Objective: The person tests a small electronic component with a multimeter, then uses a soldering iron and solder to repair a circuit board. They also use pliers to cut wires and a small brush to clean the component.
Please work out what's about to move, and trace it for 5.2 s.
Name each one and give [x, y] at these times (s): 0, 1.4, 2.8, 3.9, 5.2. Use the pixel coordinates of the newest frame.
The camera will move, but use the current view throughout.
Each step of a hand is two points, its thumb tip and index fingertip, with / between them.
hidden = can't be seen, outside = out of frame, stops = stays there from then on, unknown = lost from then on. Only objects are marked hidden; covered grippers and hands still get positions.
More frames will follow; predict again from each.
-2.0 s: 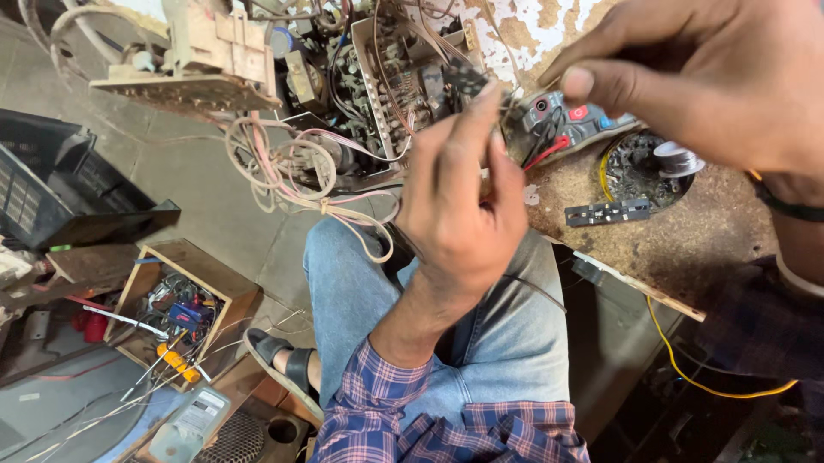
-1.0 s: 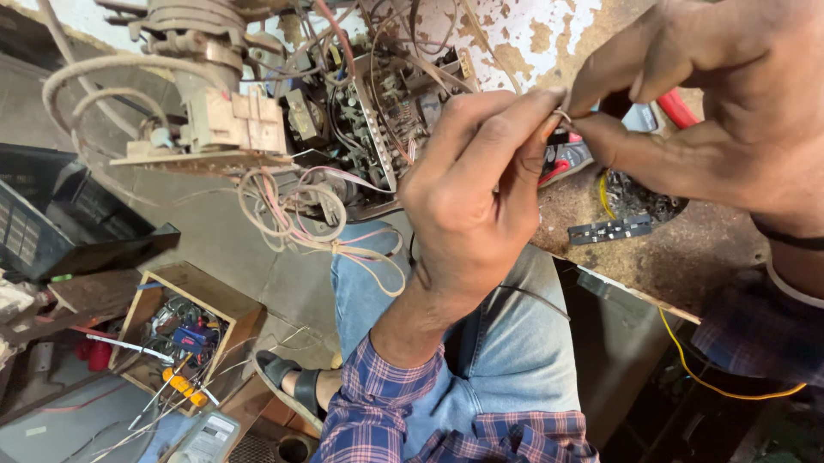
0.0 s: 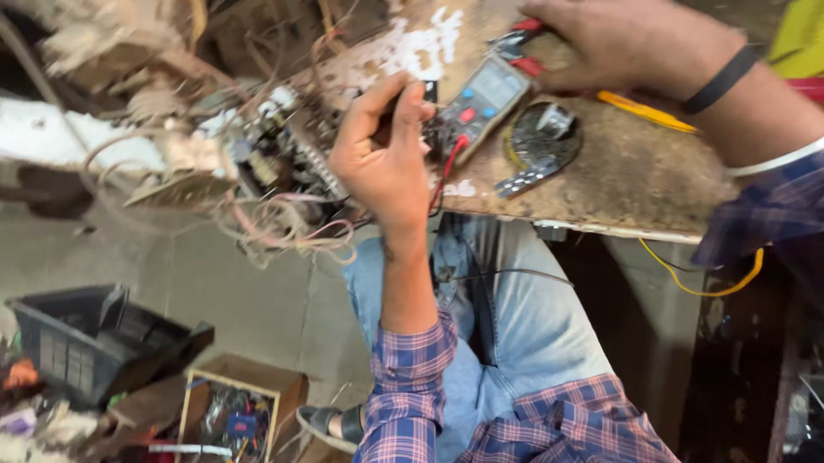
red-handled wire cutters: [518, 46] [489, 94] [521, 40] stops
black AV socket strip: [429, 94] [444, 86] hidden hidden hidden
thin beige wire: hidden [443, 102] hidden hidden [365, 82]
left hand: [412, 93]/[401, 80] [446, 113]/[435, 108] [399, 103]/[388, 96] [367, 103]/[362, 101] [435, 107]/[418, 98]
right hand: [535, 85]/[530, 6] [509, 107]/[448, 64] [546, 129]/[552, 85] unknown

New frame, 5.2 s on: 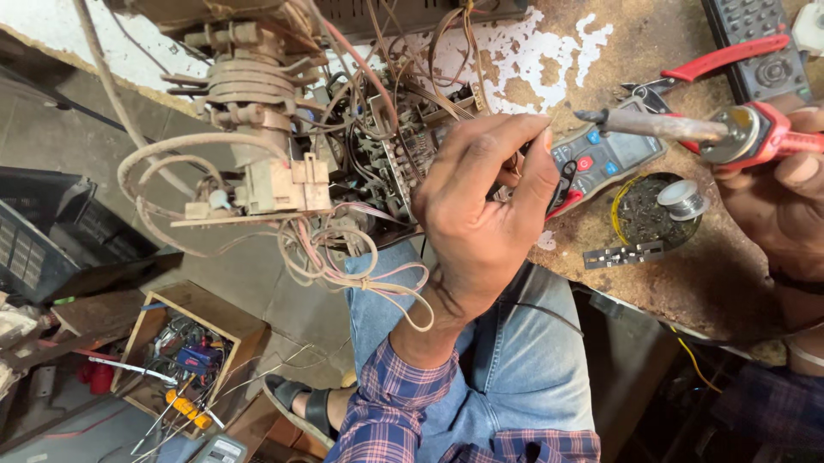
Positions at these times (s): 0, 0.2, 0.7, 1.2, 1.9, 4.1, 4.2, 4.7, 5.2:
red-handled soldering iron: [734, 134] [715, 146] [721, 141] [723, 141] [717, 143] hidden hidden hidden hidden
black AV socket strip: hidden hidden hidden hidden hidden [510, 123] [528, 133] hidden hidden
thin beige wire: [479, 84] [480, 83] [549, 127] [553, 126] [549, 126] hidden hidden [568, 139] [573, 147]
left hand: [553, 142]/[540, 127] [550, 145]/[536, 132] [548, 149]/[535, 135] [547, 144]/[536, 134] [545, 143]/[534, 134] [502, 117]/[497, 105] [522, 119]/[518, 108] [556, 142]/[550, 135] [552, 148]/[543, 146]
right hand: [793, 161]/[771, 152] [780, 176]/[770, 154] [780, 170]/[773, 145] [789, 168]/[772, 143] [773, 175]/[769, 155] unknown

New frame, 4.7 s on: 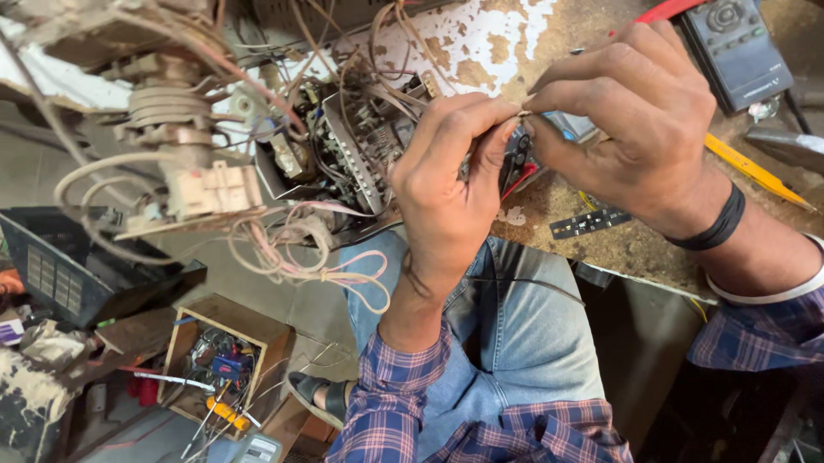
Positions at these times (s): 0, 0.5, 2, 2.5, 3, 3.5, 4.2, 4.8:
white spool of solder wire: [645, 160] [645, 160] [645, 160] [659, 148] [705, 74] stops
round tin of dark flux: [620, 176] [620, 176] [620, 176] [620, 176] [630, 173] [567, 91] [544, 120] [545, 122]
black AV socket strip: hidden hidden hidden [490, 126] [497, 123] [479, 85] [467, 93] [481, 99]
thin beige wire: [523, 113] [529, 121] [501, 121] [489, 113] [495, 110] [491, 92] [497, 108] [495, 106]
left hand: [509, 118]/[501, 112] [505, 125]/[496, 123] [495, 126]/[486, 118] [480, 119]/[472, 116] [485, 115]/[480, 108] [482, 110]/[481, 95] [493, 118]/[447, 74] [490, 117]/[442, 76]
right hand: [540, 114]/[548, 101] [564, 110]/[572, 105] [614, 132]/[600, 101] [652, 160]/[664, 120] [633, 225]/[640, 106] [569, 161]/[594, 17] [547, 189]/[621, 16] [541, 192]/[617, 38]

